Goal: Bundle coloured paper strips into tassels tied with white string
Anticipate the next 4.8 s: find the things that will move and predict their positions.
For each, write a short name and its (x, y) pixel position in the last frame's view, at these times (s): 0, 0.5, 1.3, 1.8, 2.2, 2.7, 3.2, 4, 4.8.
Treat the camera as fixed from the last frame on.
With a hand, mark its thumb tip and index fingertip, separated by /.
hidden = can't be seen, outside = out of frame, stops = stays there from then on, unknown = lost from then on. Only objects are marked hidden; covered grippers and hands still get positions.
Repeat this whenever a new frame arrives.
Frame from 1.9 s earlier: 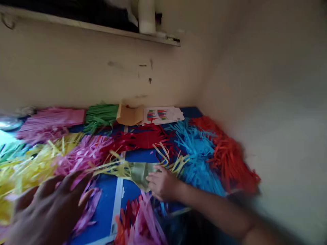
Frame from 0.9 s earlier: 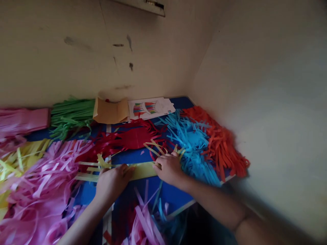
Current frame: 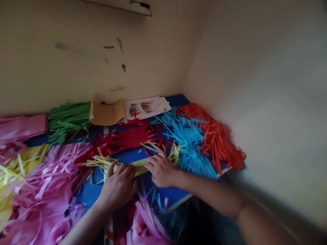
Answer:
left hand: (134, 176)/(137, 172) (132, 170)/(133, 167) (129, 164)/(133, 163) (129, 170)/(135, 168) (128, 176)/(129, 176) (128, 171)/(126, 174) (128, 170)/(135, 171) (130, 168)/(132, 171) (127, 168)/(128, 169)
right hand: (152, 174)/(145, 168) (151, 164)/(150, 163) (148, 159)/(150, 158) (143, 162)/(145, 163) (150, 163)/(152, 162) (149, 159)/(153, 158) (140, 164)/(143, 166) (140, 166)/(142, 164) (146, 162)/(148, 161)

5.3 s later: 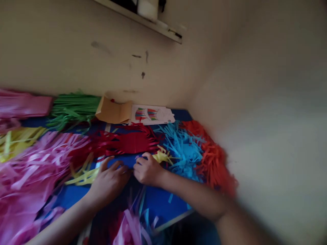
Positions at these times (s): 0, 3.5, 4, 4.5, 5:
yellow fringed paper tassel: (131, 169) (127, 216) (132, 216) (133, 219) (135, 217)
left hand: (126, 172)/(130, 176) (130, 212)/(129, 204) (130, 226)/(136, 220) (138, 232)/(140, 227) (139, 228)/(144, 225)
right hand: (134, 170)/(137, 173) (131, 205)/(132, 202) (135, 221)/(136, 219) (141, 222)/(139, 222) (145, 228)/(144, 224)

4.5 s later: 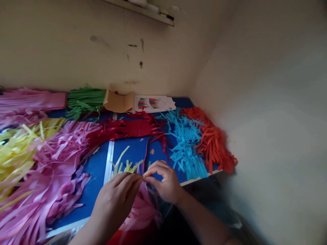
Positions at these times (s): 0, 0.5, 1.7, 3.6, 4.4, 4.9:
yellow fringed paper tassel: (137, 174) (137, 173) (137, 173) hidden hidden (136, 211)
white string: hidden hidden hidden (186, 188) (237, 150) (138, 187)
right hand: (143, 176)/(142, 178) (146, 179)/(146, 179) (146, 178)/(147, 181) (203, 179)/(194, 182) (239, 155)/(236, 151) (148, 188)/(144, 182)

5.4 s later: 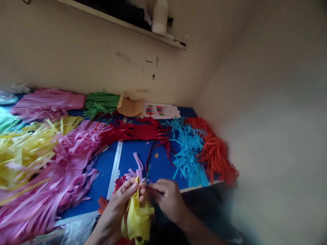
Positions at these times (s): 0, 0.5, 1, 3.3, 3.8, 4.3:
yellow fringed paper tassel: (138, 214) (136, 217) (138, 217) (125, 200) stops
light green fringed paper sheet: hidden hidden hidden hidden (68, 140) (127, 145)
white string: (145, 184) (146, 186) (149, 182) hidden (222, 159) (222, 159)
right hand: (146, 189)/(142, 193) (153, 186)/(150, 189) (155, 181)/(151, 187) (185, 165)/(182, 160) (134, 171)/(135, 157) (130, 143)/(129, 144)

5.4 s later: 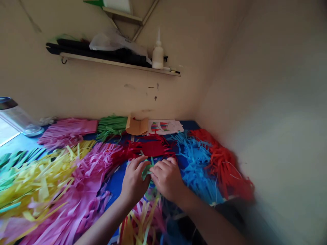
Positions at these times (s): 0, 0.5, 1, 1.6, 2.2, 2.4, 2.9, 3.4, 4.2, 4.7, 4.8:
light green fringed paper sheet: (148, 172) (141, 176) (149, 167) (152, 174) (150, 173) (153, 171) (151, 172) (151, 171) (150, 168) stops
left hand: (147, 171)/(152, 164) (121, 172)/(129, 159) (134, 188)/(150, 178) (140, 184)/(149, 178) (138, 190)/(144, 175) (149, 178)/(148, 176) (143, 168)/(138, 174) (144, 167)/(141, 166) (141, 173)/(142, 172) (143, 167)/(138, 174) (143, 167)/(138, 174)
right hand: (152, 169)/(151, 172) (107, 197)/(110, 183) (161, 156)/(159, 151) (162, 178)/(158, 177) (163, 181)/(160, 178) (162, 174)/(162, 174) (160, 167)/(161, 168) (161, 165)/(163, 165) (160, 169)/(159, 168) (158, 165)/(160, 166) (158, 165)/(160, 166)

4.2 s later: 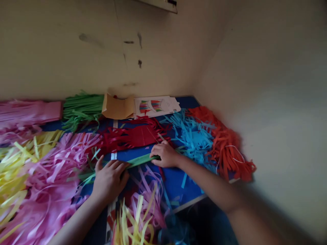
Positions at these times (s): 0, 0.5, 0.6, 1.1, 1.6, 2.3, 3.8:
left hand: (127, 169)/(130, 167) (129, 162)/(125, 169) (130, 162)/(125, 170) (128, 159)/(128, 159) (134, 161)/(136, 162) (128, 165)/(127, 166) (130, 167)/(130, 168)
right hand: (152, 160)/(151, 159) (149, 155)/(152, 156) (150, 155)/(152, 156) (150, 153)/(150, 149) (146, 156)/(148, 155) (153, 154)/(156, 154) (150, 159)/(152, 158)

